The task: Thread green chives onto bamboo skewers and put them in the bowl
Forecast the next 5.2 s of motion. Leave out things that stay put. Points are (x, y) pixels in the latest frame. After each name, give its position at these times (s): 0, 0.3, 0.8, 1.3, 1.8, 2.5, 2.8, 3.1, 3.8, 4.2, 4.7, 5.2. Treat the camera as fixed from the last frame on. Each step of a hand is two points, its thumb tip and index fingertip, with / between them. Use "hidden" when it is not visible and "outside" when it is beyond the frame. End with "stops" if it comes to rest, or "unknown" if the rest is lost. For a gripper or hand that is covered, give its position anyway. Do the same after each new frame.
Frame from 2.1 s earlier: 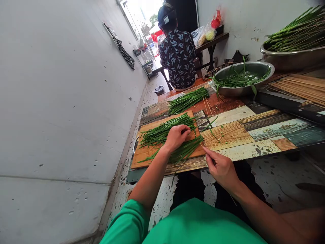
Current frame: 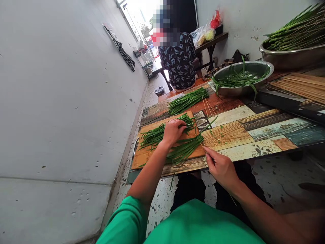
left hand: (186, 127)/(187, 127) (188, 129)/(189, 129) (188, 128)/(191, 129) (189, 131)/(190, 130) (189, 132)/(190, 133) (189, 131)/(192, 131) (189, 131)/(191, 131) (189, 133)/(191, 131) (186, 130)/(187, 130) (188, 130)/(190, 128) (190, 130)/(192, 132) (191, 131)/(193, 132)

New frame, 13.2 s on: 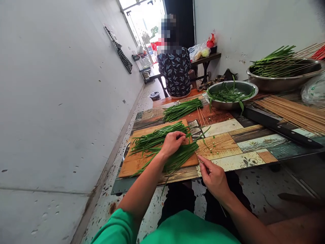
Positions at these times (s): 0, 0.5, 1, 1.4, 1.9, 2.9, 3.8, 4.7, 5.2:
single green chive leaf: hidden hidden hidden hidden hidden hidden (167, 147) (166, 145) (165, 132)
left hand: (185, 137)/(187, 138) (186, 139)/(189, 138) (184, 138)/(186, 137) (185, 139)/(186, 138) (186, 139)/(188, 138) (179, 137)/(179, 137) (184, 138)/(185, 139) (184, 139)/(186, 138) (173, 118)/(170, 119)

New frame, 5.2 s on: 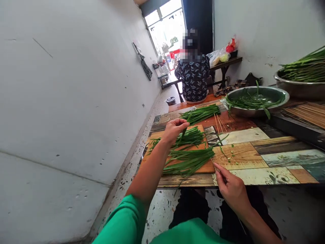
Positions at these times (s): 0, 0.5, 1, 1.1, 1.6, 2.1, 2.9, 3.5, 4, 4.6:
single green chive leaf: (182, 136) (165, 104) hidden hidden hidden hidden hidden hidden hidden hidden
left hand: (190, 124)/(187, 124) (167, 96)/(164, 99) (155, 133)/(153, 133) (150, 134)/(149, 133) (177, 139)/(178, 140) (199, 145)/(202, 144) (200, 146)/(203, 145) (199, 145)/(203, 144) (195, 148)/(201, 148) (197, 144)/(197, 145)

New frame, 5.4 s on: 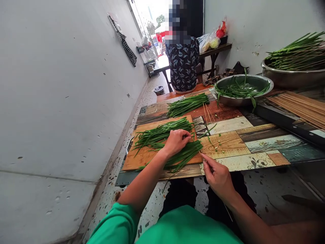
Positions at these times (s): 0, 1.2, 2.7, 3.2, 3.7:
left hand: (190, 137)/(191, 138) (187, 139)/(189, 138) (184, 134)/(184, 135) (188, 138)/(190, 139) (188, 139)/(191, 139)

